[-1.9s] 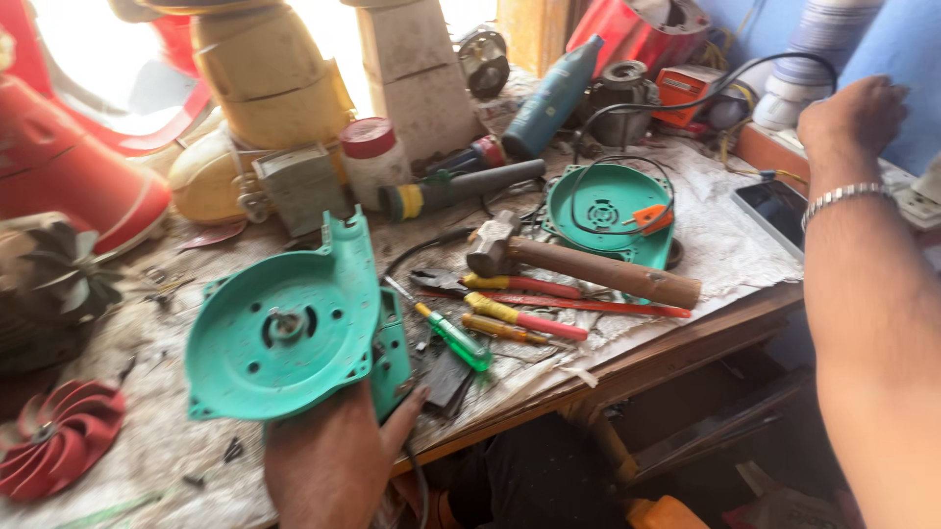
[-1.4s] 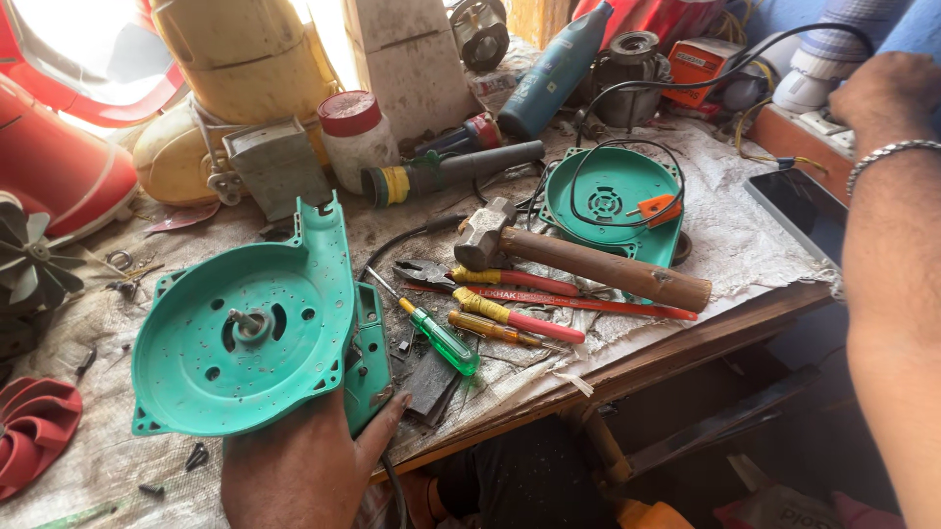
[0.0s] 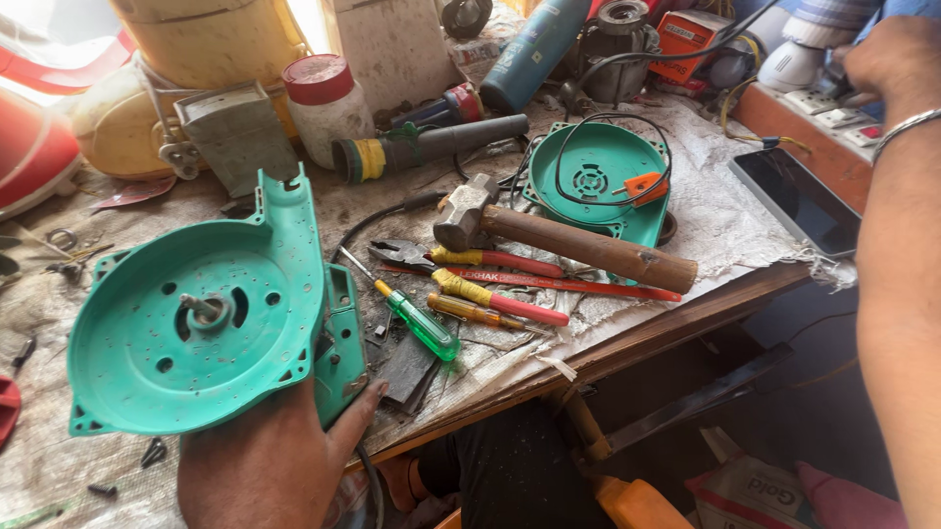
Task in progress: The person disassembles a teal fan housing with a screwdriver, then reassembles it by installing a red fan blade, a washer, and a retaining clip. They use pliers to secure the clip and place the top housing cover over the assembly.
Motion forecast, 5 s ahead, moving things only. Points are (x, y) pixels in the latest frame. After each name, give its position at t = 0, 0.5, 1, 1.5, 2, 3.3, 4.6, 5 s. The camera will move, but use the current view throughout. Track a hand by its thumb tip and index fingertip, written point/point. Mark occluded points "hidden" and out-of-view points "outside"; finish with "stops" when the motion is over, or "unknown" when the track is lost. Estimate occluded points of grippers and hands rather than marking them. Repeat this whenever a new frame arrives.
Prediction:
teal blower housing with motor: (210, 326) (227, 314) (238, 306) (231, 305) (231, 306) (238, 303) (267, 291) (287, 283)
black power cord with plug: (835, 62) (735, 46) (396, 324) (422, 335) stops
black smartphone: (801, 201) (801, 201) (801, 201) (801, 201) (787, 188) (784, 144) hidden hidden
left hand: (374, 384)/(293, 317) (379, 388)/(298, 327) (385, 383)/(299, 338) (378, 382)/(296, 362) (380, 386)/(297, 366) (384, 385)/(305, 344) (389, 381)/(312, 344) (393, 379)/(317, 341)
right hand: (805, 36)/(834, 72) (707, 56)/(756, 51) (420, 314)/(408, 284) (741, 210)/(812, 203) (745, 202)/(870, 132) (763, 169)/(816, 120) unknown

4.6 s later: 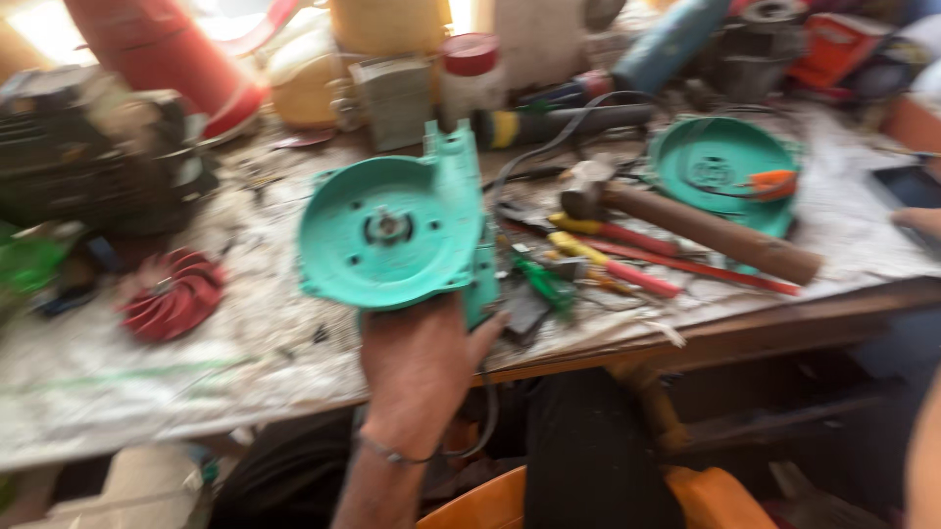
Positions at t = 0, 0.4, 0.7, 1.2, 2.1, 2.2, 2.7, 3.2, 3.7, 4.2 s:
left hand: (504, 322)/(444, 279) (510, 320)/(451, 276) (510, 320)/(454, 284) (509, 323)/(454, 292) (498, 322)/(439, 271) (501, 324)/(449, 276) (205, 252)/(154, 233) (181, 265)/(177, 258) (174, 270)/(179, 254) (185, 274)/(181, 257)

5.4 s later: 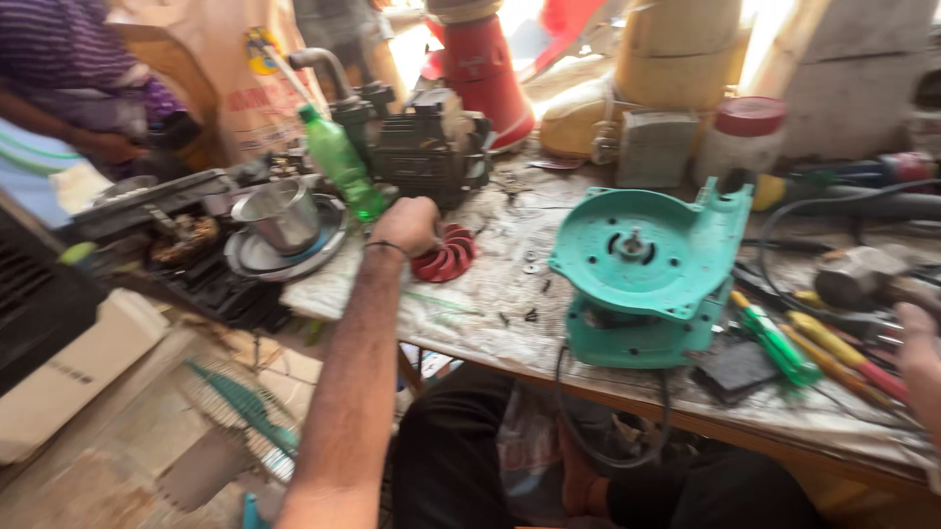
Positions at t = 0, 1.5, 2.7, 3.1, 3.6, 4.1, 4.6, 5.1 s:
small metal washer: (531, 256) (530, 256) (644, 220) (645, 231) (641, 233) (637, 240) (635, 248) (638, 253)
left hand: (437, 241)/(437, 229) (527, 271)/(536, 242) (634, 234)/(641, 220) (633, 244)/(641, 233) (631, 243)/(639, 231) (625, 246)/(636, 211) (618, 251)/(637, 187) (611, 233)/(630, 177)

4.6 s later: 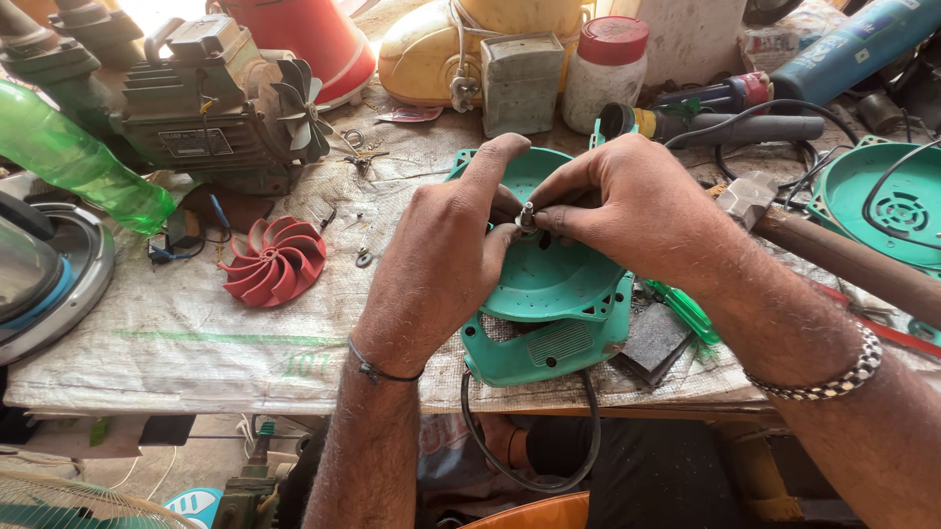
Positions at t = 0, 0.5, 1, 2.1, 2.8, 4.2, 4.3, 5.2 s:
red fan impeller: (275, 262) (275, 262) (283, 258) (425, 148) (473, 154) (522, 203) (523, 198) (515, 180)
left hand: (510, 229)/(521, 142) (499, 208)/(511, 130) (321, 248)/(274, 209) (389, 210)/(369, 84) (354, 124)/(449, 94) (494, 274)/(489, 125) (489, 269)/(485, 124) (476, 223)/(480, 158)
right hand: (542, 223)/(533, 204) (542, 227)/(533, 206) (540, 228)/(526, 199) (534, 222)/(533, 198) (565, 163)/(549, 111) (587, 228)/(578, 176) (586, 233)/(580, 179) (604, 300)/(595, 268)

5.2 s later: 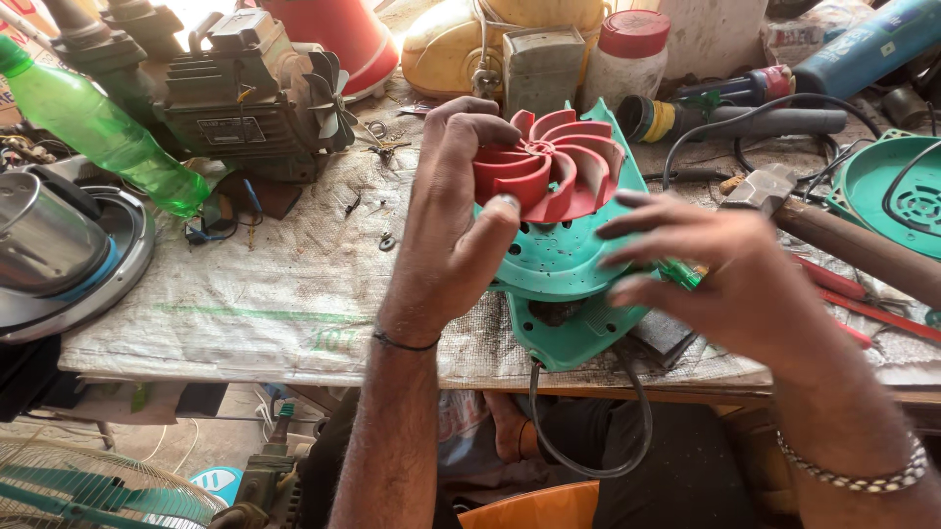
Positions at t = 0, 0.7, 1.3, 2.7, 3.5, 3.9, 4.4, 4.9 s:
teal blower housing with motor: (563, 245) (570, 249) (562, 252) (570, 231) (580, 235) (578, 237) (575, 232) (568, 226)
red fan impeller: (541, 162) (541, 156) (545, 169) (584, 267) (583, 273) (579, 274) (576, 267) (568, 255)
left hand: (501, 204)/(505, 143) (583, 259)/(484, 94) (569, 247)/(508, 118) (589, 339)/(550, 162) (548, 261)/(526, 184) (552, 259)/(524, 186) (544, 251)/(517, 184) (538, 249)/(518, 179)
right hand: (621, 284)/(613, 253) (567, 237)/(612, 141) (617, 231)/(631, 169) (625, 255)/(613, 206) (629, 309)/(623, 234) (616, 312)/(615, 229) (620, 301)/(625, 213) (608, 300)/(613, 210)

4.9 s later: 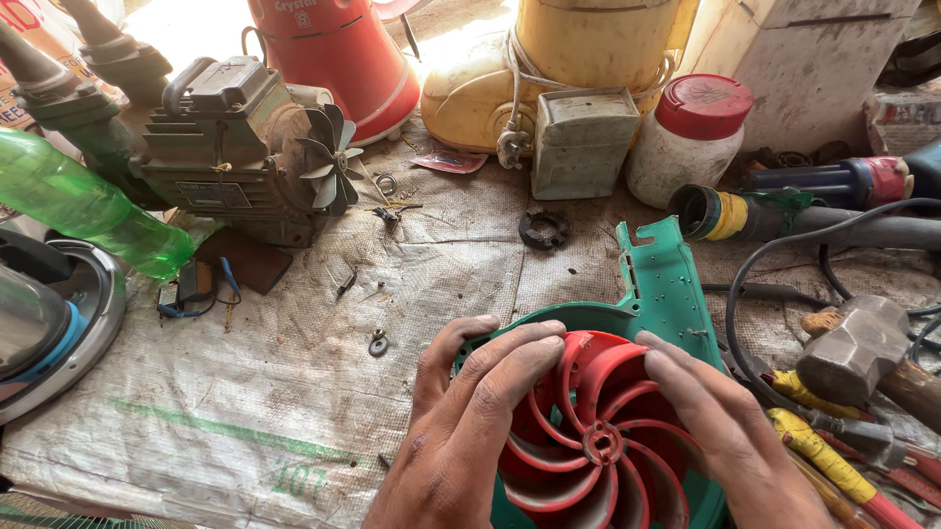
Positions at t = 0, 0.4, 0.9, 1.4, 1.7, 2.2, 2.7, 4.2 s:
teal blower housing with motor: (606, 411) (594, 403) (591, 408) (594, 436) (582, 399) (566, 357) (587, 418) (598, 417)
red fan impeller: (601, 438) (577, 407) (580, 409) (569, 380) (546, 347) (525, 293) (555, 358) (572, 360)
pliers with red and yellow handles: (812, 423) (812, 423) (812, 423) (812, 423) (812, 423) (812, 423) (818, 415) (723, 414)
left hand: (561, 456)/(542, 341) (578, 509)/(527, 322) (578, 493)/(549, 324) (558, 460)/(539, 296) (555, 420)/(524, 279) (518, 315)/(520, 269) (566, 426)/(547, 297) (598, 452)/(541, 294)
right hand: (648, 483)/(665, 358) (599, 503)/(638, 338) (579, 515)/(633, 333) (621, 449)/(660, 294) (870, 460)/(883, 419) (856, 479)/(842, 419) (845, 456)/(871, 427) (796, 459)/(749, 371)

